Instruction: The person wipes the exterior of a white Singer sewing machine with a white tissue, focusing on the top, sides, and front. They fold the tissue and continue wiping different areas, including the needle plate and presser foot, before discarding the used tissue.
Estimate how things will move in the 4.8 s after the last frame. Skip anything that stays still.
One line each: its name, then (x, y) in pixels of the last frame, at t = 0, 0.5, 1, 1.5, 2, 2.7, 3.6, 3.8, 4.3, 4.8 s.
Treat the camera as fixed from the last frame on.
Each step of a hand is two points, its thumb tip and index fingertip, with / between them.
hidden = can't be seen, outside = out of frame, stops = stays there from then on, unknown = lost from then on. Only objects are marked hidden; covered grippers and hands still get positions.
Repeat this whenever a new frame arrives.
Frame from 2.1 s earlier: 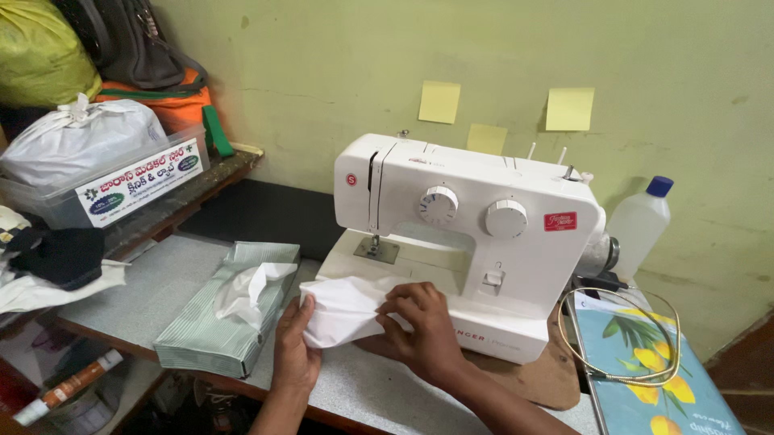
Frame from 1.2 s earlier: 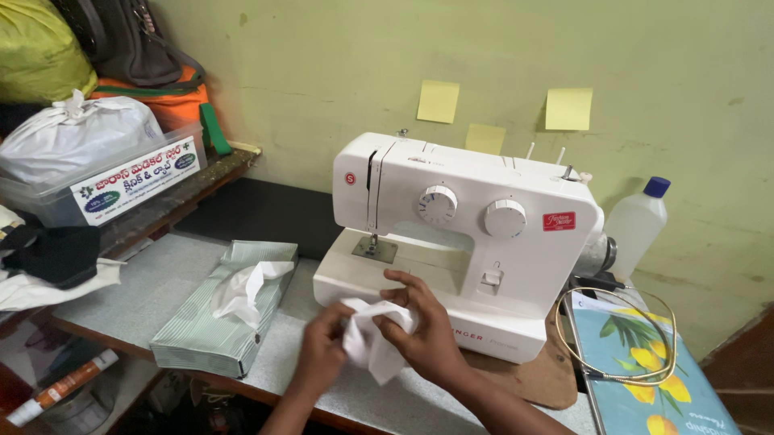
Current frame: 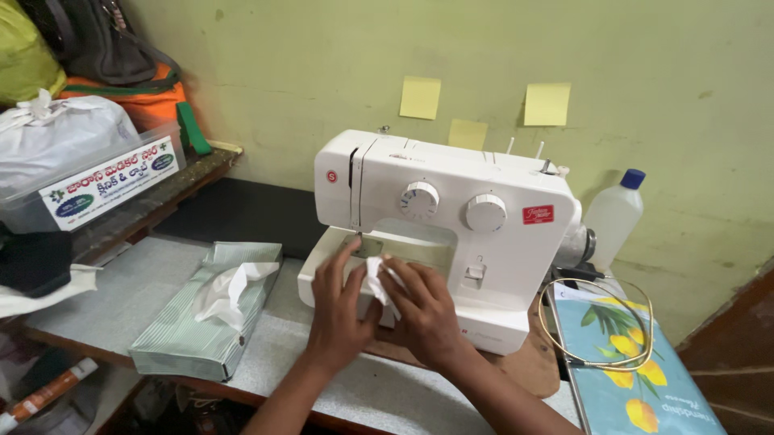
white tissue: (377, 282) (539, 184) (507, 176) (478, 169) (410, 165) (491, 165) (443, 156) (465, 161) (515, 172) (514, 165)
white sewing machine carry handle: (450, 152) (450, 152) (450, 152) (450, 152) (450, 152) (450, 152) (439, 140) (433, 137) (458, 124) (450, 124)
left hand: (381, 297)/(370, 262) (433, 200)/(414, 154) (430, 213)/(411, 156) (429, 214)/(406, 155) (426, 214)/(389, 135) (422, 144)/(414, 135) (427, 131)/(422, 146) (427, 127)/(423, 144) (432, 116)/(429, 124) (418, 106)/(424, 121)
right hand: (380, 315)/(384, 273) (538, 215)/(547, 175) (430, 178)/(448, 159) (487, 173)/(487, 170) (423, 168)/(420, 167) (497, 173)/(487, 157) (457, 157)/(449, 153) (440, 145)/(430, 139) (513, 161)/(503, 157) (495, 162)/(476, 161)

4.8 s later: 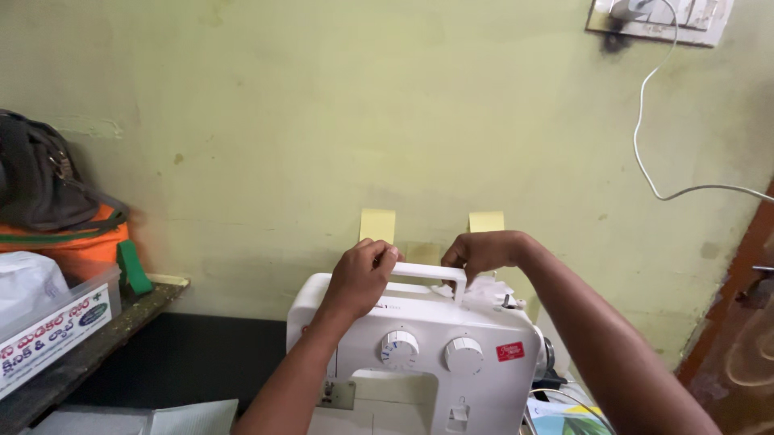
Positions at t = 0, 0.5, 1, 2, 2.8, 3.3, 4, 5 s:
white tissue: (481, 291) (462, 289) (464, 285) (456, 289) hidden hidden hidden hidden
right hand: (464, 289)/(446, 287) (460, 283)/(447, 282) (468, 276)/(449, 282) (467, 289)/(449, 285) (425, 282)/(417, 281) (393, 266)/(385, 267) (399, 272)/(389, 263) (401, 261)/(397, 258)

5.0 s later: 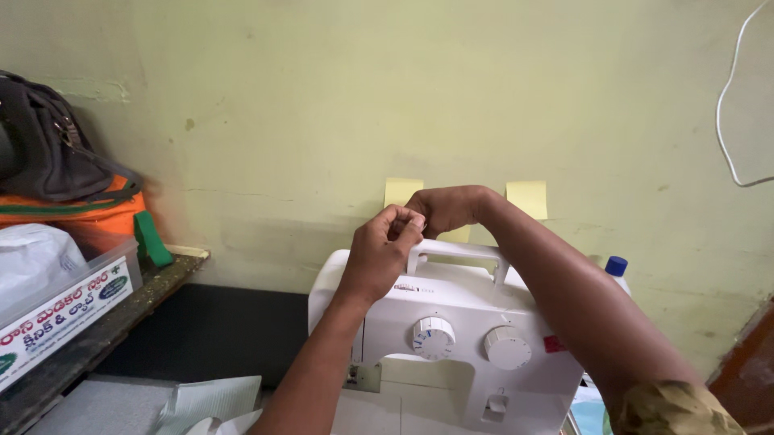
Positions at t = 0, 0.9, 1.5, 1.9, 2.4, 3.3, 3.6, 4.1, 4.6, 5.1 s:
white tissue: hidden hidden (449, 263) (485, 213) (443, 224) (408, 254) (399, 274) (404, 281) (405, 269) (401, 272)
left hand: (420, 220)/(420, 229) (424, 226)/(425, 228) (422, 227)/(424, 228) (416, 240)/(422, 233) (426, 235)/(415, 246) (395, 202)/(397, 210) (393, 197)/(398, 209) (408, 204)/(406, 216) (406, 205)/(403, 209) (385, 196)/(394, 202)
right hand: (427, 242)/(423, 239) (427, 245)/(410, 245) (432, 259)/(425, 255) (483, 205)/(474, 186) (454, 208)/(459, 198) (419, 232)/(420, 221) (417, 257)/(397, 252) (422, 268)/(403, 268) (419, 262)/(403, 257) (413, 261)/(400, 272)

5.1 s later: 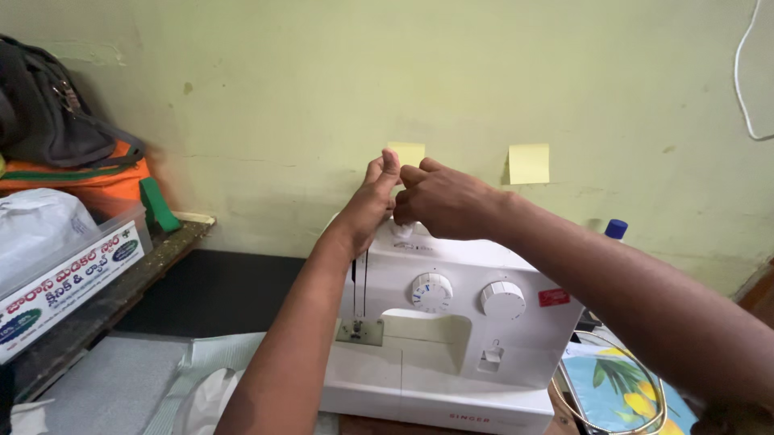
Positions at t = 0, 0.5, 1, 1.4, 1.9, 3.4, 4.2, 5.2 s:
white tissue: (403, 228) (405, 202) (408, 191) (420, 188) (436, 184) (505, 249) (499, 230) (469, 224)
white sewing machine carry handle: hidden hidden hidden (489, 214) (426, 206) (460, 218) (460, 210) (453, 230)
left hand: (386, 151)/(395, 160) (395, 157)/(397, 161) (396, 152)/(389, 156) (397, 158)/(382, 161) (396, 157)/(385, 156) (424, 215)/(432, 209) (424, 214)/(432, 205) (384, 200)/(402, 176)
right hand: (414, 217)/(402, 229) (430, 210)/(418, 205) (407, 200)/(422, 218) (396, 204)/(412, 219) (428, 194)/(460, 223) (524, 241)/(504, 240) (514, 231)/(517, 214) (486, 235)/(475, 231)

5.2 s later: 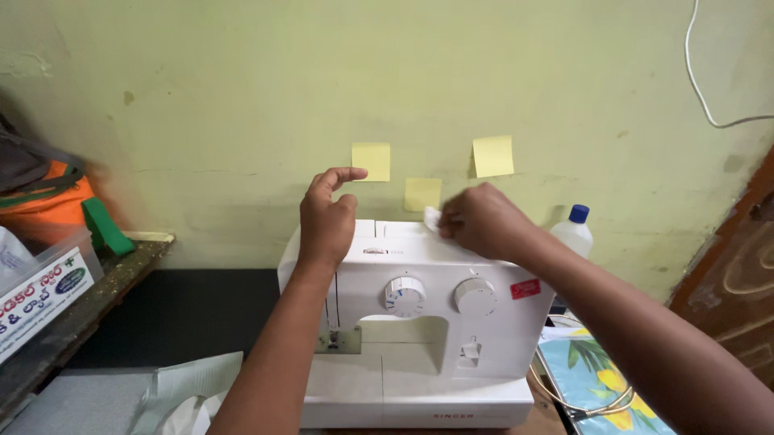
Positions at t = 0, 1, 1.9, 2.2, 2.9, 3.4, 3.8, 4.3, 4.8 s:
white tissue: (434, 220) hidden hidden hidden (433, 242) (444, 229) (467, 239) (471, 243) (450, 218)
left hand: (346, 203)/(363, 177) (350, 196)/(359, 177) (347, 177)/(355, 176) (348, 176)/(357, 176) (380, 182)/(378, 187) (401, 195)/(387, 194) (408, 201)/(393, 204) (412, 209)/(395, 214) (417, 210)/(398, 221)
right hand: (452, 230)/(441, 227) (377, 229)/(372, 222) (365, 233)/(355, 229) (365, 222)/(353, 221) (445, 242)/(423, 234) (454, 230)/(440, 225) (476, 233)/(463, 226) (485, 244)/(467, 239) (466, 219)/(455, 214)

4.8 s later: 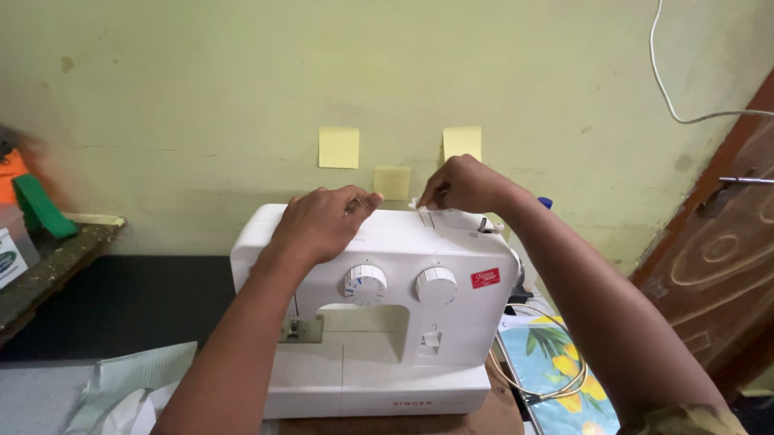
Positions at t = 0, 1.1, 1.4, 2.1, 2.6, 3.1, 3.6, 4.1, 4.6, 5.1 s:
white tissue: (418, 205) (428, 212) (462, 216) (521, 226) (470, 316) (448, 316) (488, 328) (490, 238) (384, 227) (466, 226)
white sewing machine carry handle: (389, 214) (394, 196) (396, 193) (396, 208) (388, 220) stops
left hand: (383, 196)/(365, 207) (380, 224)/(371, 187) (380, 221)/(367, 182) (387, 220)/(372, 195) (439, 321)/(437, 277) (377, 280)/(374, 271) (456, 338)/(453, 320) (312, 210)/(320, 185) (285, 223)/(297, 215) (281, 224)/(294, 212)
right hand: (434, 207)/(423, 201) (438, 213)/(423, 188) (460, 200)/(437, 167) (530, 224)/(515, 215) (480, 305)/(492, 275) (487, 302)/(505, 280) (527, 301)/(526, 289) (496, 258)/(501, 223) (337, 290)/(378, 225) (456, 268)/(466, 223)

